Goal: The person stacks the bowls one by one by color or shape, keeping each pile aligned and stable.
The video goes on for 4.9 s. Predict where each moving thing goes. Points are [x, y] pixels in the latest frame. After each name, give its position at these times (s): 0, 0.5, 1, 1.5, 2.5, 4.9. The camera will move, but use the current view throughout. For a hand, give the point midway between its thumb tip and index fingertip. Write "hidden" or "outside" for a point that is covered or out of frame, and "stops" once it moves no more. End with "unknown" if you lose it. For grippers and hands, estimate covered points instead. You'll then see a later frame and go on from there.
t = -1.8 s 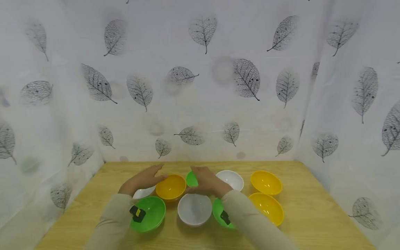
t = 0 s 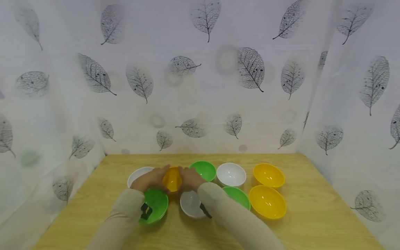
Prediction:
yellow plastic bowl: [173, 179] [173, 176] [174, 168] [183, 163] [204, 190] [214, 237]
left hand: [169, 179] [169, 177] [168, 165] [173, 159] [194, 185] unknown
right hand: [176, 182] [176, 178] [179, 169] [190, 160] [214, 188] [219, 238]

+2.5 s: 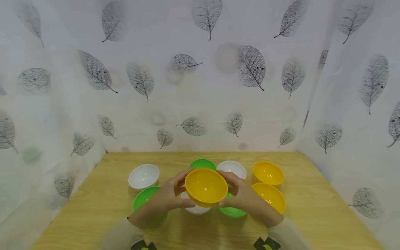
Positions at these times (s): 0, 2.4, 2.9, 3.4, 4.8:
yellow plastic bowl: [206, 187] [215, 233] [215, 233] [221, 238] [221, 238]
right hand: [215, 186] [220, 235] [222, 236] [222, 231] [284, 193]

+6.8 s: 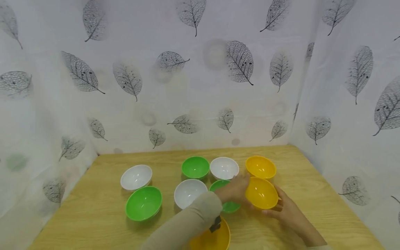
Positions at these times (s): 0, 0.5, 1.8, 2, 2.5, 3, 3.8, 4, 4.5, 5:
yellow plastic bowl: [261, 193] [263, 191] [257, 189] [251, 192] [231, 199] [214, 209] [207, 223] [207, 227] stops
left hand: [252, 192] [256, 191] [244, 186] [237, 187] [220, 195] [206, 205] [199, 223] [199, 227] [200, 231] [201, 231]
right hand: [268, 197] [270, 193] [269, 192] [263, 193] [243, 199] [226, 208] [217, 224] [216, 226] [215, 229] [215, 229]

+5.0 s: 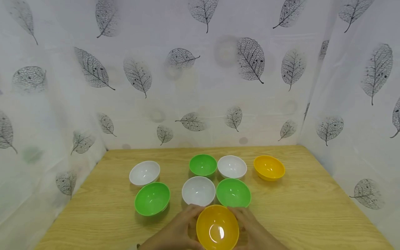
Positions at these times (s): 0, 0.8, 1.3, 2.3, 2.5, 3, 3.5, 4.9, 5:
left hand: [210, 229] [210, 229] [204, 224] [212, 141] [220, 134] [241, 137] [250, 152] [261, 158] [262, 158]

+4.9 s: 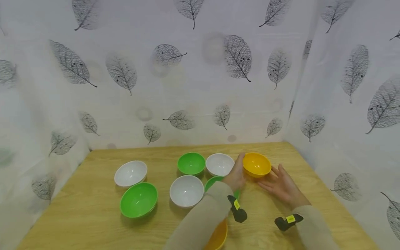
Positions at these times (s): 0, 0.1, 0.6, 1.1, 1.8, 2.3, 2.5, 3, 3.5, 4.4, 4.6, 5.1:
yellow plastic bowl: [257, 165] [257, 165] [257, 166] [261, 165] [262, 159] [257, 159] [253, 160] [247, 160] [235, 166] [218, 191] [214, 198] [209, 213]
left hand: [248, 155] [249, 155] [252, 157] [254, 158] [252, 154] [242, 148] [240, 150] [233, 155] [222, 163] [207, 187] [203, 193] [197, 210]
right hand: [276, 165] [275, 165] [273, 164] [273, 164] [268, 164] [266, 163] [263, 163] [256, 164] [247, 166] [229, 190] [226, 198] [221, 212]

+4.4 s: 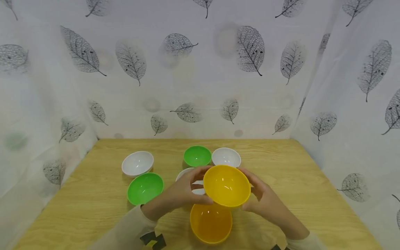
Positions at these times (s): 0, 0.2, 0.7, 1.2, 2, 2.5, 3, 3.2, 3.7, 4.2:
yellow plastic bowl: [227, 185] [223, 193] [216, 207] [212, 216] stops
left hand: [215, 182] [211, 187] [205, 203] [203, 214] [202, 218] [201, 218] [202, 218] [202, 218] [202, 217] [182, 176]
right hand: [237, 185] [234, 193] [228, 207] [223, 215] [221, 218] [221, 219] [221, 219] [221, 218] [224, 217] [235, 178]

